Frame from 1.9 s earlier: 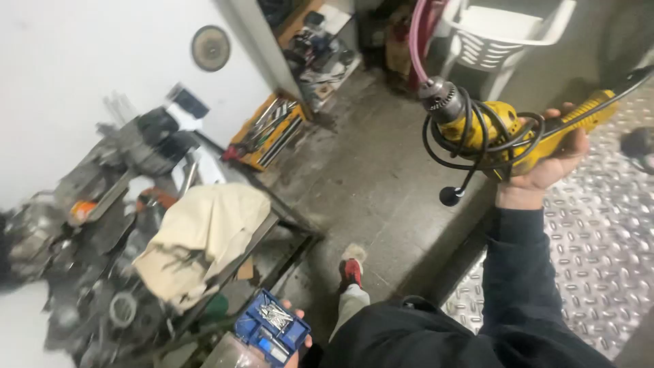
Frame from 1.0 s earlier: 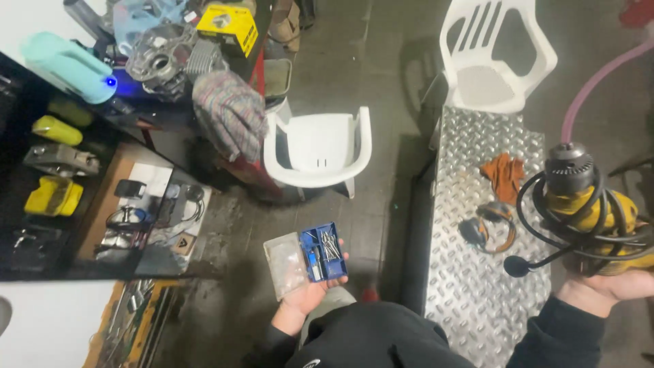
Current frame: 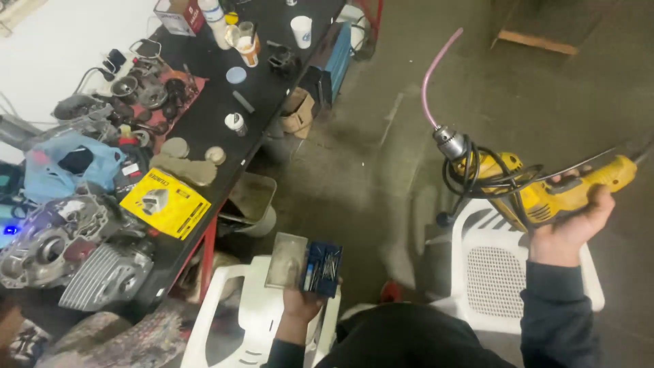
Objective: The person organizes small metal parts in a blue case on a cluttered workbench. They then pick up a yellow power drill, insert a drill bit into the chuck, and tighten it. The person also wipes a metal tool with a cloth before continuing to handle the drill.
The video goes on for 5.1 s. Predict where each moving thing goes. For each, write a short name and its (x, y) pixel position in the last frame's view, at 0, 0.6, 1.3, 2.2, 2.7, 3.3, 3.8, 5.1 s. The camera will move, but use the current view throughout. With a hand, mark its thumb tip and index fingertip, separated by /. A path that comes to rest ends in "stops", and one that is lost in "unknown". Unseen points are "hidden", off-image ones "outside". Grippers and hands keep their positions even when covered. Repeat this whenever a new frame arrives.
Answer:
yellow corded power drill: (516, 189) (480, 32) outside outside outside stops
blue parts case with clear lid: (317, 267) (365, 90) outside outside outside stops
pink flexible tube: (428, 74) outside outside outside outside stops
left hand: (289, 256)/(322, 248) (340, 93)/(363, 89) (333, 4)/(347, 5) (319, 5)/(329, 7) outside/(326, 0) outside outside outside
right hand: (607, 188)/(585, 178) outside outside outside outside outside unknown

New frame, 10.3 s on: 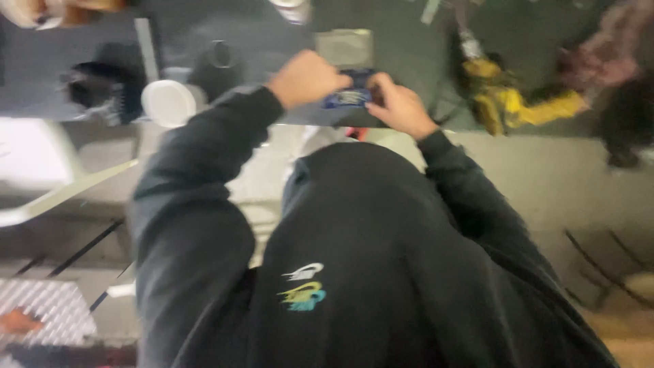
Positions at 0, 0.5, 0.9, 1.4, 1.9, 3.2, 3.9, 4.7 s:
left hand: (334, 86)/(336, 86) (345, 92)/(346, 87) (347, 88)/(344, 79) (344, 90)/(344, 86) (344, 85)/(343, 79) (349, 88)/(345, 80) (337, 80)/(339, 75) (437, 75)/(437, 62)
right hand: (371, 109)/(374, 87) (371, 107)/(374, 86) (371, 105)/(374, 84) (372, 107)/(375, 85) (370, 107)/(373, 86) (357, 92)/(360, 77) (406, 111)/(407, 103) (537, 117)/(541, 92)

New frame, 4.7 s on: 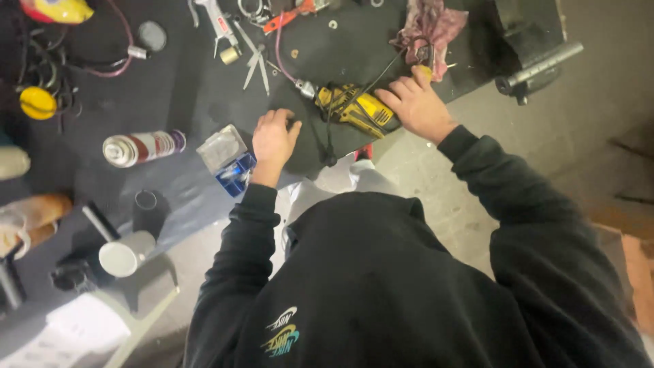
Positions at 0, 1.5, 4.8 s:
yellow corded power drill: (360, 110) (626, 87) outside
pink flexible tube: (278, 49) outside hidden
left hand: (299, 125)/(291, 117) outside unknown
right hand: (398, 108)/(380, 91) (613, 139)/(622, 84) outside

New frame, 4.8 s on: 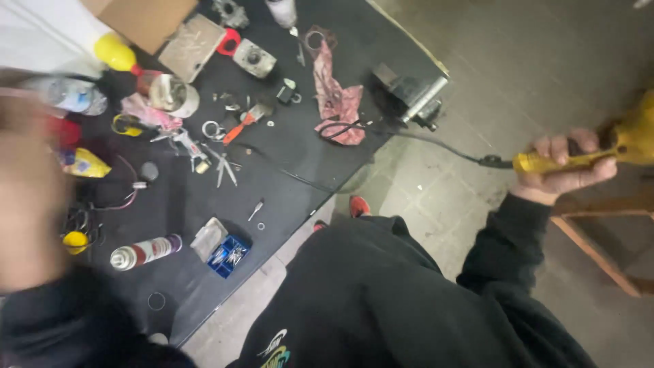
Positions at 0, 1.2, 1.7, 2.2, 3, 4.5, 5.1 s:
yellow corded power drill: (628, 138) (357, 102) (367, 122) (342, 141) (381, 148) (373, 155) (372, 144)
pink flexible tube: hidden (193, 88) (235, 86) (250, 120) (269, 164) (239, 163) (239, 163)
right hand: (610, 165)/(587, 150) (382, 151)/(360, 135) (385, 163)/(388, 138) (368, 180)/(368, 159) (404, 178)/(401, 158) (397, 181)/(390, 167) (396, 176)/(389, 157)

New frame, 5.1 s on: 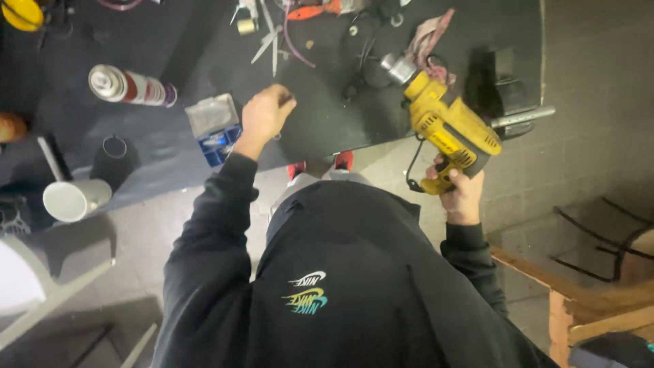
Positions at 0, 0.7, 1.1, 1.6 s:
yellow corded power drill: (450, 125) (451, 125) (429, 121) (381, 115)
metal drill bit: hidden (361, 51) (335, 73) hidden
left hand: (296, 102)/(291, 93) (352, 46)/(370, 32) (327, 65)/(338, 60) (289, 101)/(277, 83)
right hand: (453, 171)/(452, 147) (455, 173)/(442, 151) (438, 168)/(435, 141) (402, 159)/(403, 146)

